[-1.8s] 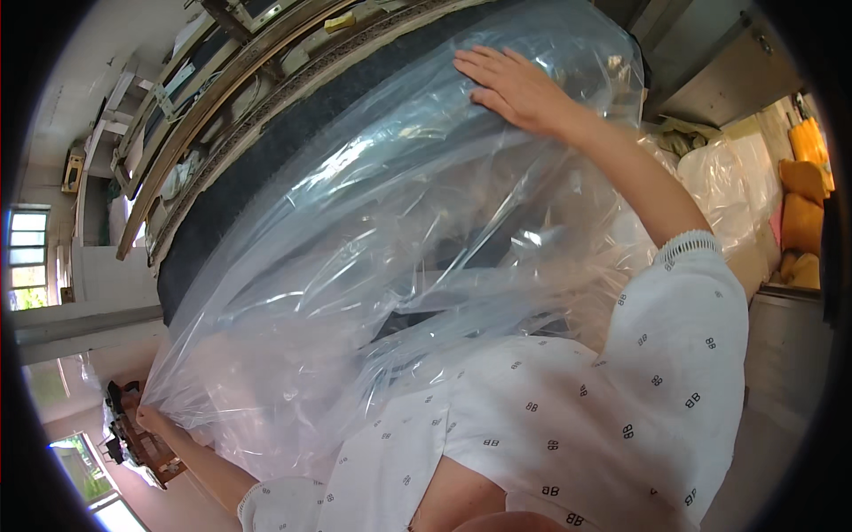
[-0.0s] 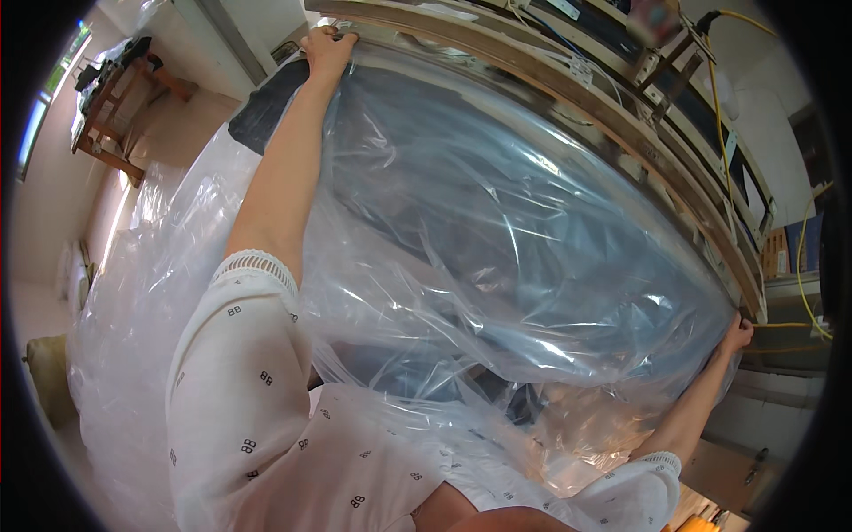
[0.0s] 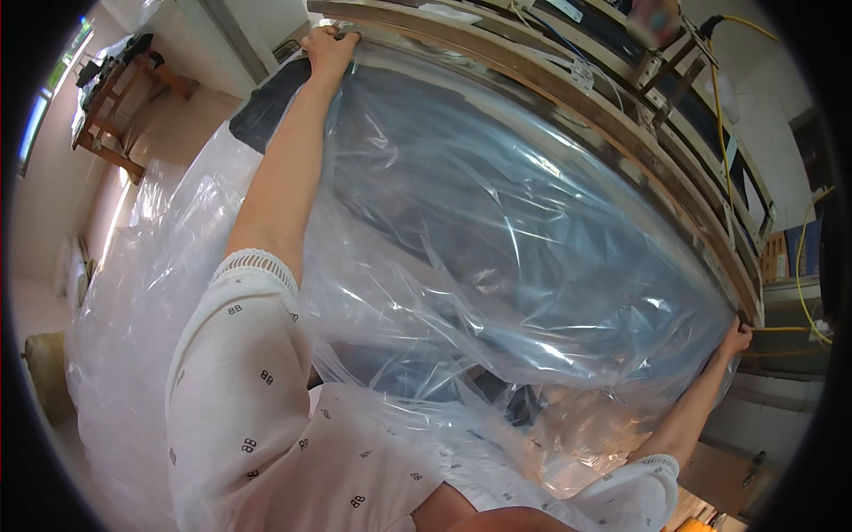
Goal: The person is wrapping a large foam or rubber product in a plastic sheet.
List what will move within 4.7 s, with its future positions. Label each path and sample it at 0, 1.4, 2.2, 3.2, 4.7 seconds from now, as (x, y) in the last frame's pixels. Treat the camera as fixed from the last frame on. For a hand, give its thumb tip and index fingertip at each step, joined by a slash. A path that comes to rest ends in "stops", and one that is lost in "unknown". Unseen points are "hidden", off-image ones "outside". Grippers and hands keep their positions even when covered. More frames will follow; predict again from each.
large clear plastic sheet: (499, 255) (571, 355) (583, 354) (548, 280) (528, 337)
left hand: (344, 32)/(330, 32) (442, 127)/(446, 119) (305, 181)/(310, 167) (404, 53)/(380, 59) (345, 73)/(333, 64)
right hand: (738, 314)/(741, 320) (701, 361)/(717, 360) (736, 321)/(735, 318) (722, 293)/(730, 306) (547, 461)/(565, 450)

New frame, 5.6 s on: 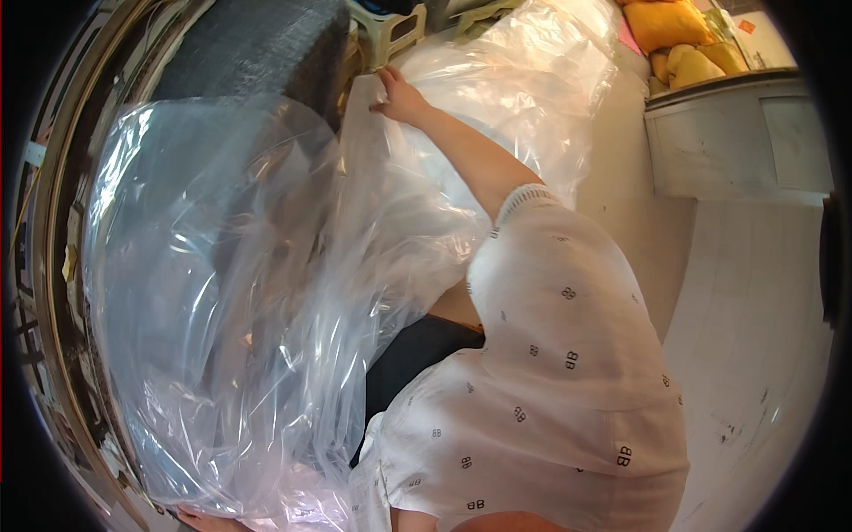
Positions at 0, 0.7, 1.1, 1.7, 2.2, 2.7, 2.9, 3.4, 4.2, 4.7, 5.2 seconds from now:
large clear plastic sheet: (253, 299) (224, 435) (226, 369) (226, 459) (224, 514) outside outside outside (266, 438) (366, 220) (268, 352)
left hand: (177, 506)/(173, 506) (98, 362)/(85, 353) outside (248, 524)/outside outside/(305, 517) outside outside outside outside (210, 313)/(210, 295) outside
right hand: (376, 94)/(381, 72) (155, 315)/(125, 302) (191, 175)/(164, 154) (258, 475)/(254, 476) outside/(143, 504) outside outside outside (539, 221)/(537, 205) (712, 115)/(714, 112) outside

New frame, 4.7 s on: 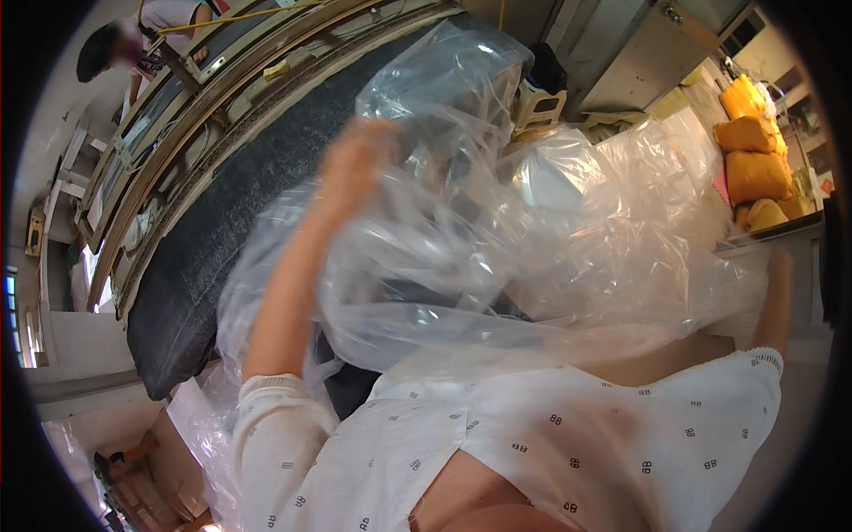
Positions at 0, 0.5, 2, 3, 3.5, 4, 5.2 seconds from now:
large clear plastic sheet: (453, 239) (425, 161) (266, 307) (242, 352) (346, 305) (383, 301) (346, 255)
left hand: (366, 156)/(370, 150) (123, 392)/(122, 395) (112, 363)/(117, 360) (115, 348)/(117, 348) (111, 341)/(113, 343) (121, 323)/(122, 324) (117, 421)/(119, 420)
right hand: (754, 215)/(757, 213) outside/(633, 2) (286, 332)/(260, 310) outside (711, 104)/(701, 93) (767, 66)/(767, 65) (412, 55)/(416, 53)

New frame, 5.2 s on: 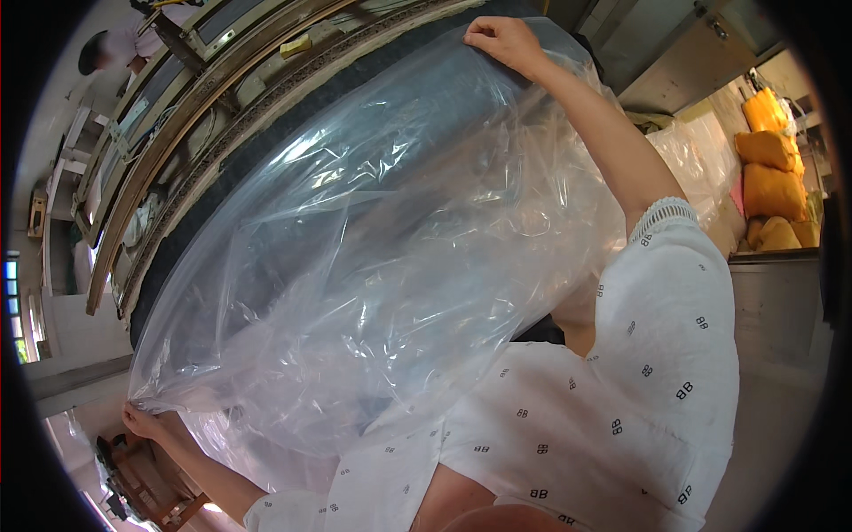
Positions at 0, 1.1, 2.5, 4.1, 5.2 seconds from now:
large clear plastic sheet: (379, 253) (321, 263) (308, 256) (311, 346) (460, 246)
left hand: (125, 403)/(127, 402) (125, 309)/(127, 309) (121, 318)/(124, 322) (87, 367)/(75, 354) (115, 389)/(113, 379)
right hand: (471, 38)/(473, 36) outside outside (383, 154)/(406, 155) (607, 223)/(606, 219)

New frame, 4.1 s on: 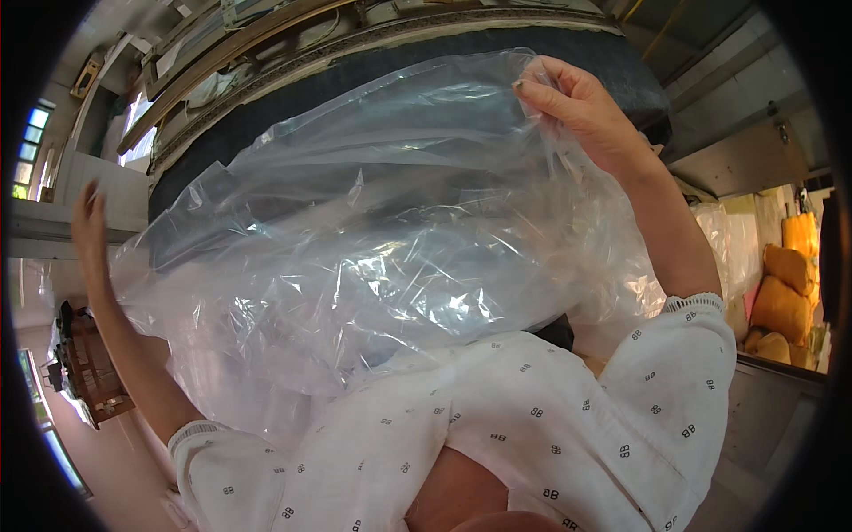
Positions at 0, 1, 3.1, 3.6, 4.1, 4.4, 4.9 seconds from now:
large clear plastic sheet: (379, 233) (516, 222) (407, 227) (377, 166) (426, 204) (436, 229) (469, 190)
left hand: (98, 195)/(91, 179) (112, 237)/(114, 228) (164, 177)/(161, 178) (168, 180)/(167, 182) (174, 180)/(171, 182) (152, 219)/(146, 222) (149, 222)/(145, 225)
right hand: (526, 94)/(538, 104) (638, 261)/(638, 256) (625, 193)/(662, 188) unknown

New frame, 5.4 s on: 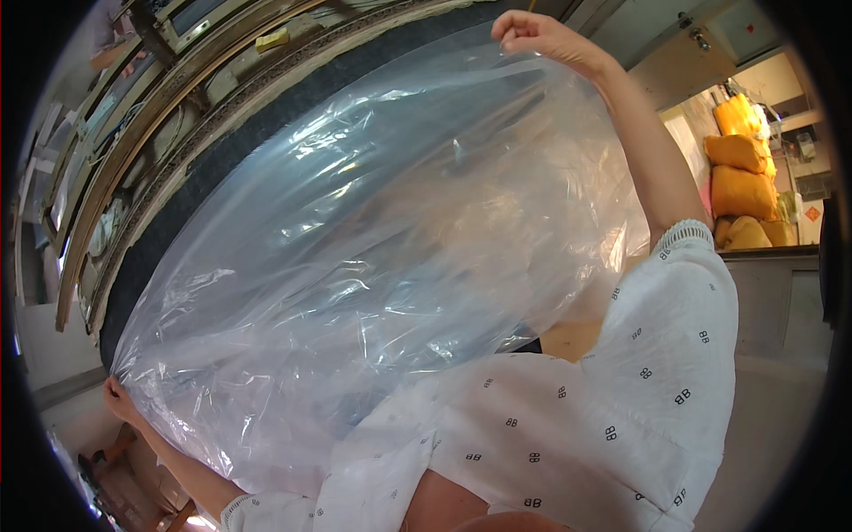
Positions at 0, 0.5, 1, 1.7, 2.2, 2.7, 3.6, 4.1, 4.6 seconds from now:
large clear plastic sheet: (373, 246) (359, 265) (323, 265) (310, 233) (310, 235) (327, 243) (405, 212) (339, 248) (377, 217)
left hand: (109, 379)/(108, 380) (131, 464)/(130, 460) (91, 378)/(90, 376) (90, 321)/(91, 327) (81, 344)/(89, 341) (75, 402)/(74, 403) (175, 259)/(177, 257) (125, 410)/(123, 411) (114, 367)/(108, 362)
right hand: (517, 48)/(506, 36) (445, 36)/(446, 29) outside outside outside (528, 23)/(519, 36) (502, 56)/(506, 41) (531, 64)/(528, 52) (640, 7)/(638, 6)

